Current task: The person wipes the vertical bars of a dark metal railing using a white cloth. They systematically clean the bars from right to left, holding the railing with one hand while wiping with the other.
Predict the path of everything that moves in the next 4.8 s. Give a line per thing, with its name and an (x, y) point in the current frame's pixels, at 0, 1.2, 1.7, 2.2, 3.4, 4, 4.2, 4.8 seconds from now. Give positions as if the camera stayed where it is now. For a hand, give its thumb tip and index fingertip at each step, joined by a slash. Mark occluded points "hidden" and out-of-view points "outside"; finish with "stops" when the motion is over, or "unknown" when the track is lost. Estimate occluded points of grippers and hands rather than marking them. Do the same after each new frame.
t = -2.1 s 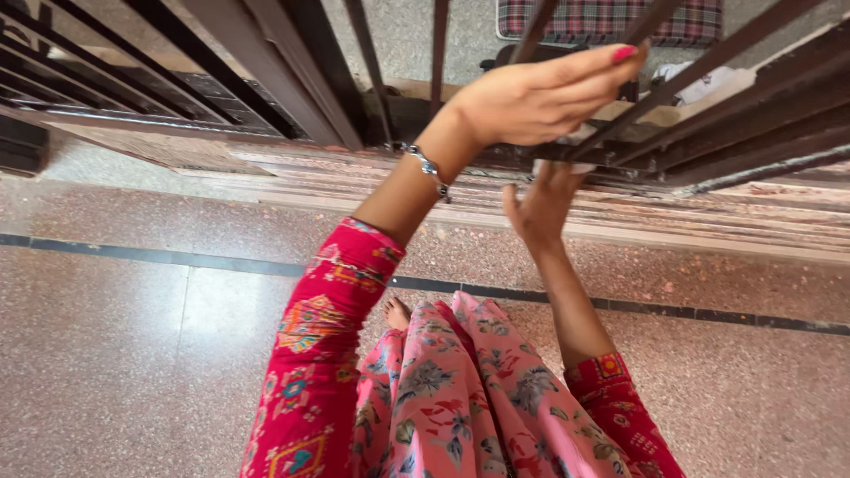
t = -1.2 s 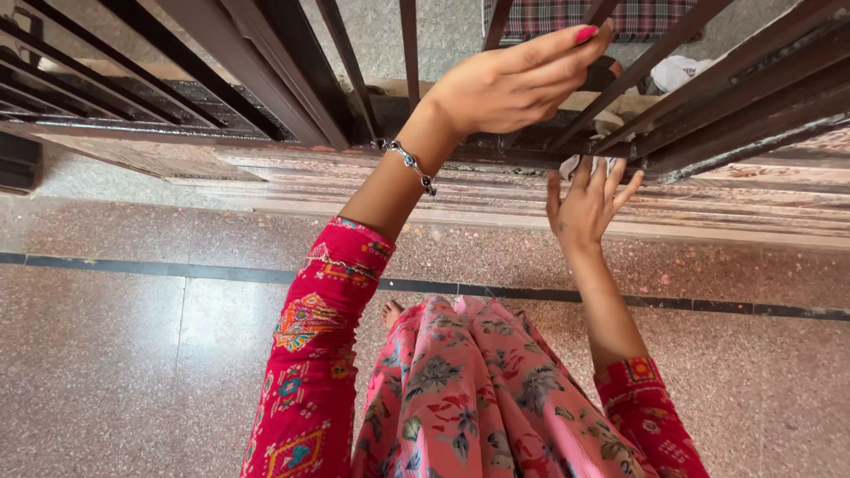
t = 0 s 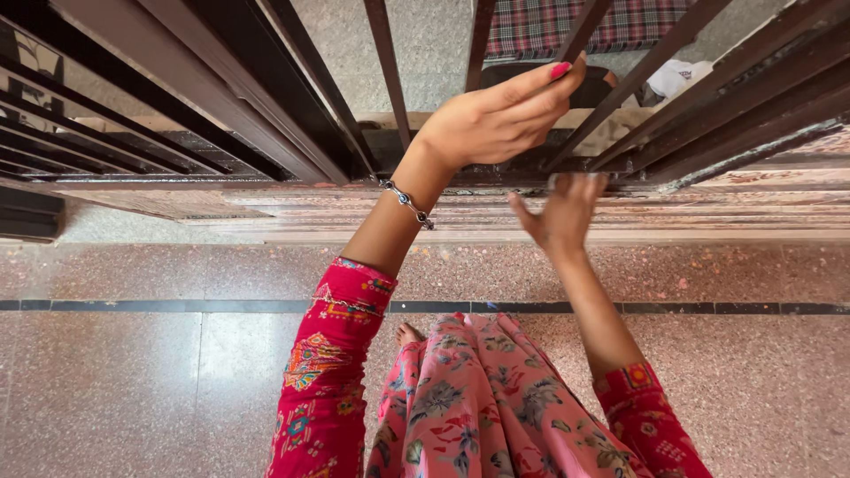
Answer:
white cloth: (568, 179) (488, 170) (520, 178) (499, 168) (362, 175) (378, 141) (363, 171) (356, 197)
left hand: (537, 112)/(548, 69) (547, 113)/(571, 69) (539, 115)/(550, 68) (549, 119)/(569, 72) (333, 126)/(331, 100) (337, 122)/(336, 98) (330, 117)/(328, 90) (309, 201)/(325, 176)
right hand: (510, 195)/(558, 169) (420, 205)/(447, 183) (479, 204)/(506, 178) (449, 197)/(484, 153) (375, 197)/(362, 157) (371, 164)/(377, 144) (366, 158)/(369, 161) (382, 195)/(380, 190)

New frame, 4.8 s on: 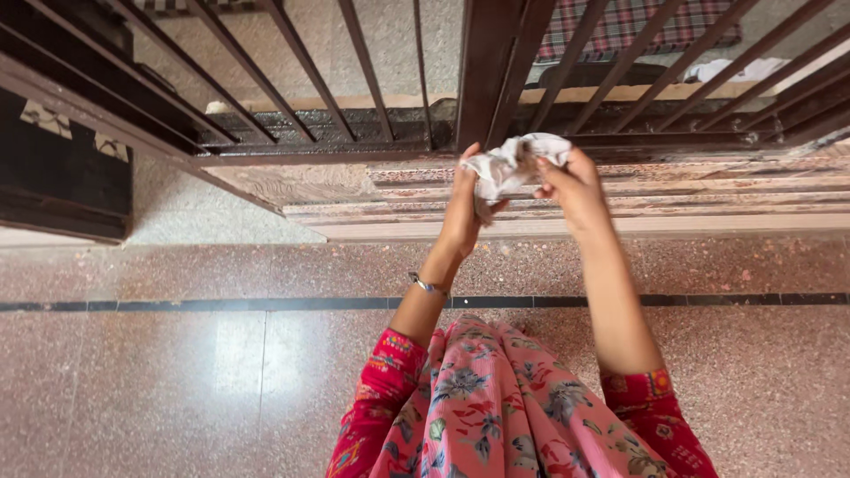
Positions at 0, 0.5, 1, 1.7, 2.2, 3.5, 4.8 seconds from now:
white cloth: (511, 165) (503, 76) (505, 118) (500, 107) (566, 18) (488, 110) outside
left hand: (472, 167)/(475, 148) (505, 113)/(509, 76) (505, 138)/(525, 122) (501, 121)/(518, 101) (561, 25)/outside (500, 125)/(527, 93) outside
right hand: (538, 161)/(534, 157) (616, 121)/(597, 108) (588, 26)/outside (584, 24)/(565, 17) (559, 40)/(581, 2) (575, 34)/(568, 29) (567, 39)/(571, 1)

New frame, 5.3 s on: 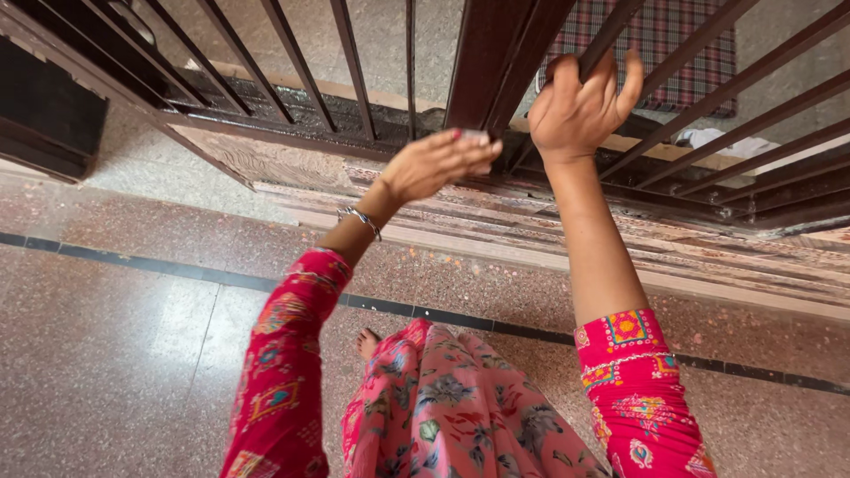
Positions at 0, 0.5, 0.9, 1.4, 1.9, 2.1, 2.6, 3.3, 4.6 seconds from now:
white cloth: (474, 142) (501, 96) (477, 164) (476, 162) (572, 2) (512, 107) (432, 137) outside (451, 23)
left hand: (469, 165)/(506, 152) (507, 112)/(539, 88) (472, 183)/(507, 175) (468, 176)/(505, 167) (531, 39)/outside (513, 129)/(547, 109) (434, 167)/(456, 152) (466, 7)/outside (457, 29)/(441, 7)
right hand: (565, 76)/(566, 62) (550, 77)/(569, 61) (574, 81)/(568, 67) (571, 77)/(567, 64) (561, 73)/(564, 63) (559, 85)/(569, 77) (574, 84)/(570, 70) (565, 79)/(582, 63) (477, 38)/(521, 4)

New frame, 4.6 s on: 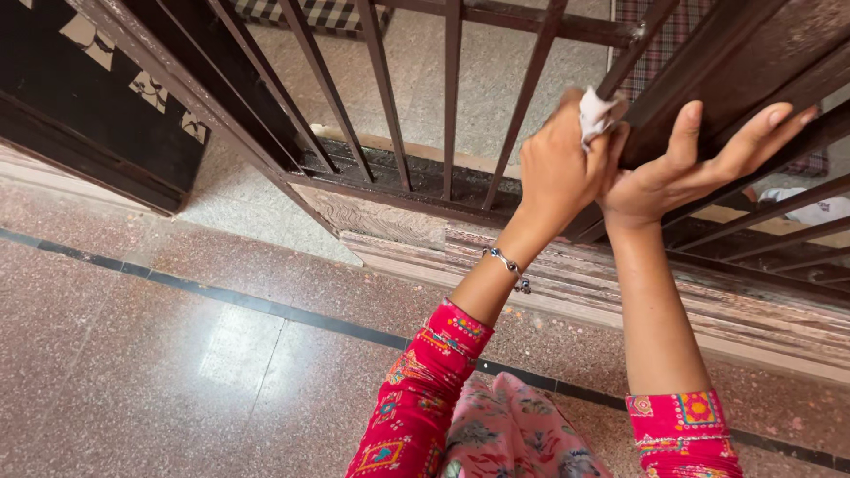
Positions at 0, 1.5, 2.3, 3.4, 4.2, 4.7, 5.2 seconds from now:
white cloth: (599, 116) (591, 98) (550, 185) (535, 193) (543, 209) (561, 171) (592, 90)
left hand: (605, 121)/(590, 101) (600, 104)/(582, 77) (558, 195)/(525, 158) (540, 192)/(536, 185) (548, 220)/(531, 182) (571, 165)/(557, 136) (615, 76)/(605, 61)
right hand: (627, 130)/(695, 108) (612, 130)/(676, 104) (617, 140)/(660, 106) (612, 141)/(656, 110) (625, 141)/(677, 106) (620, 142)/(669, 107) (607, 181)/(626, 127)

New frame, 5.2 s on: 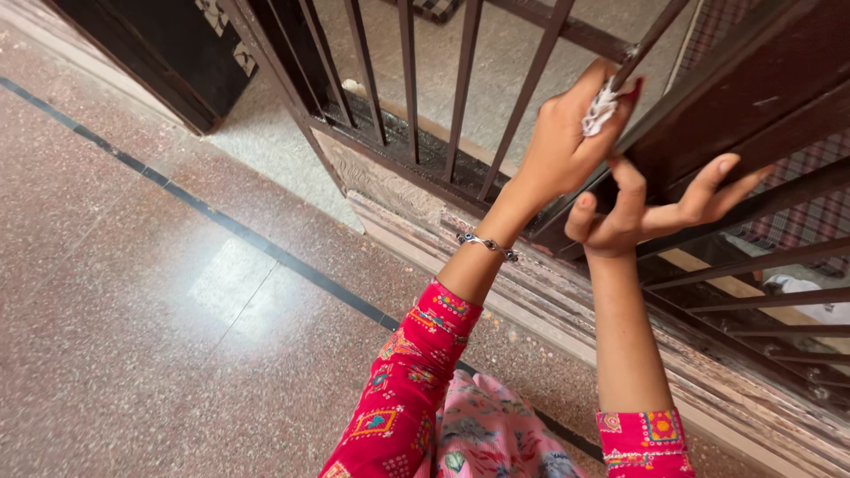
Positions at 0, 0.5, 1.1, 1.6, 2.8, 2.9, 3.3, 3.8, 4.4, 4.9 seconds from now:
white cloth: (602, 108) (543, 188) (569, 155) (607, 121) (636, 94) (626, 102) (558, 173) (560, 196) (627, 114) (547, 199)
left hand: (626, 100)/(621, 83) (556, 179)/(547, 175) (582, 168)/(560, 121) (614, 123)/(612, 98) (636, 96)/(620, 85) (628, 109)/(622, 80) (572, 175)/(568, 148) (552, 211)/(556, 150) (633, 117)/(628, 90) (553, 195)/(550, 175)
right hand: (591, 198)/(626, 154) (588, 185)/(617, 159) (616, 171)/(649, 161) (599, 176)/(632, 163) (600, 172)/(639, 161) (598, 168)/(637, 161) (611, 178)/(623, 166) (612, 180)/(631, 166) (633, 174)/(678, 162) (610, 182)/(626, 166)

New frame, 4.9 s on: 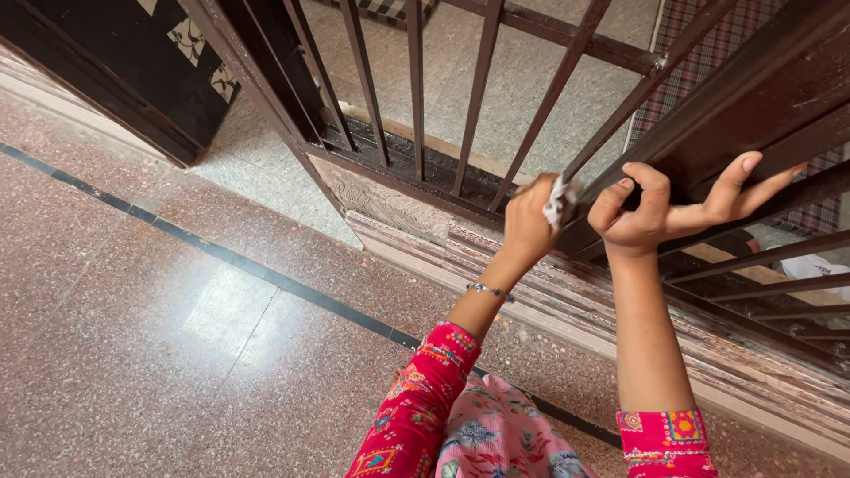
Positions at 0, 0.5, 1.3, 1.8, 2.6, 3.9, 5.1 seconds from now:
white cloth: (559, 202) (528, 215) (522, 177) (527, 170) (515, 189) (527, 186) (524, 184)
left hand: (564, 197)/(559, 178) (533, 212)/(518, 184) (530, 173)/(518, 168) (526, 189)/(514, 135) (516, 191)/(510, 176) (536, 185)/(528, 173) (529, 192)/(528, 173)
right hand: (629, 182)/(642, 165) (640, 175)/(642, 165) (630, 179)/(636, 168) (636, 182)/(639, 167) (631, 180)/(638, 169) (636, 184)/(660, 168) (623, 180)/(647, 170)

